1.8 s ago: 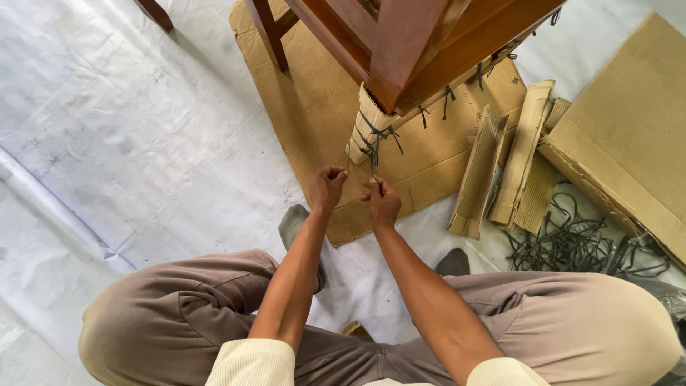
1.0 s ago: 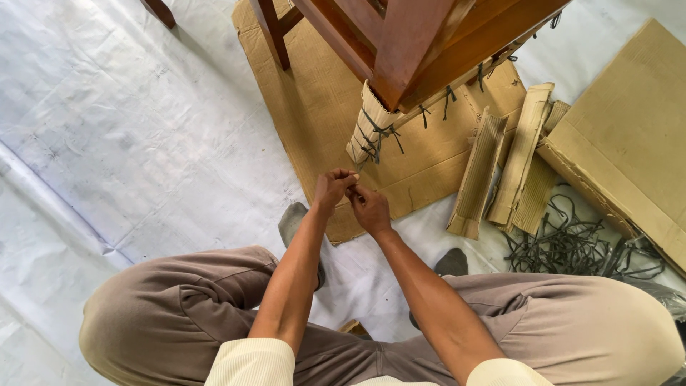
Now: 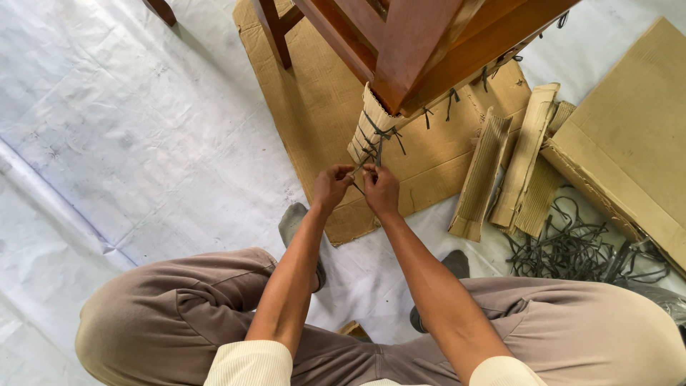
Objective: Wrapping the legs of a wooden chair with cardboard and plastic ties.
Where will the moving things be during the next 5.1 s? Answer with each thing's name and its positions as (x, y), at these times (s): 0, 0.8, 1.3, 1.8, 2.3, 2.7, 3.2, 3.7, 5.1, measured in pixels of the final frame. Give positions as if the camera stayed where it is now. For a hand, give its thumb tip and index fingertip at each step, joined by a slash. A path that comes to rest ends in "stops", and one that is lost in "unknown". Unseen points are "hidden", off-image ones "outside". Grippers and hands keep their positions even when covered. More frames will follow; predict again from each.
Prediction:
black plastic tie: (356, 173) (357, 163) (360, 160) (361, 160) (356, 166) (357, 161) (356, 162) (357, 156) (360, 162)
left hand: (352, 175)/(352, 169) (350, 156)/(353, 166) (356, 160)/(357, 161) (355, 162)/(358, 160) (355, 171)/(351, 169) (345, 161)/(339, 162) (342, 160)/(340, 161) (339, 151)/(336, 151) (357, 160)/(356, 163)
right hand: (364, 170)/(366, 166) (362, 168)/(364, 166) (364, 166)/(363, 165) (364, 163)/(364, 159) (360, 173)/(363, 166) (377, 162)/(378, 159) (372, 171)/(374, 164) (377, 160)/(377, 156) (361, 167)/(364, 162)

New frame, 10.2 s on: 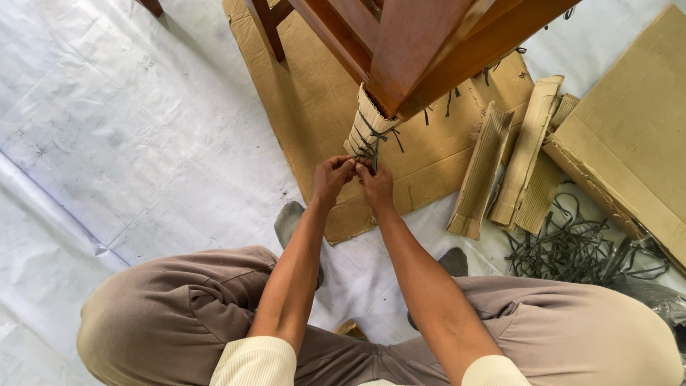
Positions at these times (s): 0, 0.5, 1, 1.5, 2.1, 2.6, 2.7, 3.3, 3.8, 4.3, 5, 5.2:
black plastic tie: (356, 160) (356, 159) (358, 160) (360, 165) (360, 165) (359, 166) (359, 166) (352, 163) (394, 198) (413, 215) (412, 209) (414, 204)
left hand: (352, 159)/(354, 158) (350, 156)/(348, 155) (347, 150)/(345, 148) (352, 160)/(352, 158) (355, 159)/(356, 160) (354, 157)/(353, 159) (354, 157)/(353, 160) (357, 161)/(347, 161) (407, 205)/(400, 201) (434, 229)/(429, 224) (433, 219)/(428, 215) (437, 212)/(433, 209)
right hand: (358, 163)/(356, 161) (359, 165)/(363, 165) (368, 170)/(375, 173) (364, 174)/(369, 179) (362, 177)/(365, 178) (362, 179)/(367, 182) (362, 183)/(367, 185) (388, 199)/(389, 201) (453, 210)/(452, 215) (506, 248)/(512, 247) (506, 240)/(515, 232) (500, 221)/(505, 211)

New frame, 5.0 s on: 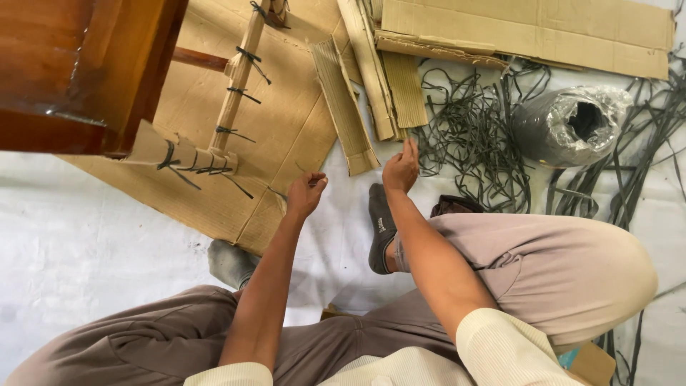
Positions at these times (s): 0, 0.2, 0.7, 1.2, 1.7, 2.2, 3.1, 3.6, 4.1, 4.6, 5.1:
black plastic tie: (301, 182) (297, 178) (270, 169) (259, 182) (282, 165) (268, 160) (241, 154) (230, 165) (221, 168) (203, 167) (208, 185)
left hand: (324, 179)/(321, 176) (321, 172)/(319, 169) (270, 161)/(276, 165) (238, 172)/(246, 176) (194, 187)/(201, 186) (193, 183)/(188, 178) (181, 159)/(194, 151) (214, 158)/(209, 149) (202, 167)/(193, 162) (201, 189)/(195, 184) (205, 201)/(205, 200)
right hand: (401, 152)/(406, 139) (379, 142)/(379, 130) (278, 180)/(276, 172) (264, 189)/(272, 187) (281, 165)/(284, 169) (271, 154)/(274, 152) (235, 149)/(237, 143) (227, 151)/(225, 148) (222, 159)/(216, 155) (235, 168)/(235, 168) (240, 198)/(234, 193)

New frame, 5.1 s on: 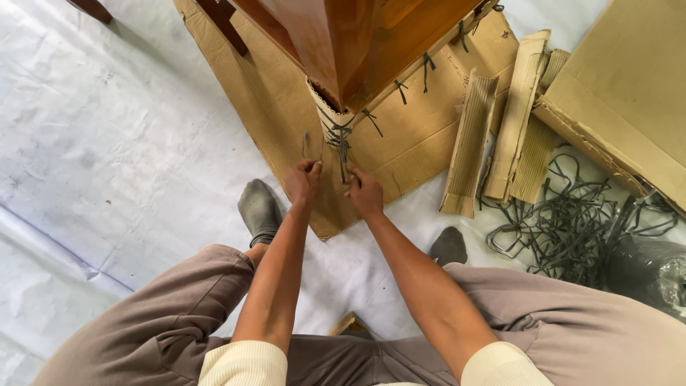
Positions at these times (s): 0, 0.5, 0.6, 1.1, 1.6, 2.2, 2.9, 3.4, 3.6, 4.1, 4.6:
black plastic tie: (330, 150) (338, 165) (339, 165) (340, 172) stops
left hand: (320, 161)/(317, 161) (339, 172)/(339, 173) (339, 172)/(336, 174) (338, 176)/(336, 177) (340, 176)/(337, 176) (341, 175)/(340, 179) (345, 179)/(345, 180) (339, 182)/(344, 181) (339, 182)/(342, 177) (338, 177)/(339, 181) (338, 167)/(338, 166)
right hand: (352, 175)/(347, 168) (349, 183)/(348, 185) (349, 184)/(348, 187) (346, 189)/(345, 194) (347, 199)/(348, 203) (344, 209)/(345, 208) (358, 180)/(358, 178) (337, 169)/(341, 168) (347, 168)/(346, 162) (347, 175)/(344, 171) (348, 172)/(347, 171)

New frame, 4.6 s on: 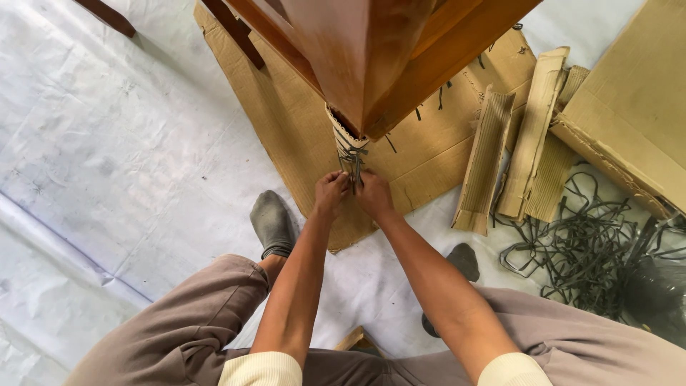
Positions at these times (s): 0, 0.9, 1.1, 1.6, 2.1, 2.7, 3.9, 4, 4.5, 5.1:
black plastic tie: (352, 180) (349, 178) (345, 177) (345, 168) (345, 170) (346, 176) (351, 168) (351, 168) (351, 171) (348, 166)
left hand: (345, 173)/(346, 172) (342, 182)/(339, 180) (335, 180)/(333, 180) (329, 172)/(327, 173) (325, 172)/(324, 172) (337, 186)/(338, 181) (342, 162)/(341, 167) (342, 161)/(342, 167) (341, 163)/(340, 164) (336, 158)/(337, 161)
right hand: (355, 179)/(355, 178) (362, 182)/(360, 176) (367, 173)/(366, 170) (370, 168)/(366, 161) (366, 177)/(360, 175) (351, 180)/(342, 169) (353, 167)/(350, 167) (353, 164)/(352, 163) (350, 170)/(348, 166) (358, 168)/(361, 166)

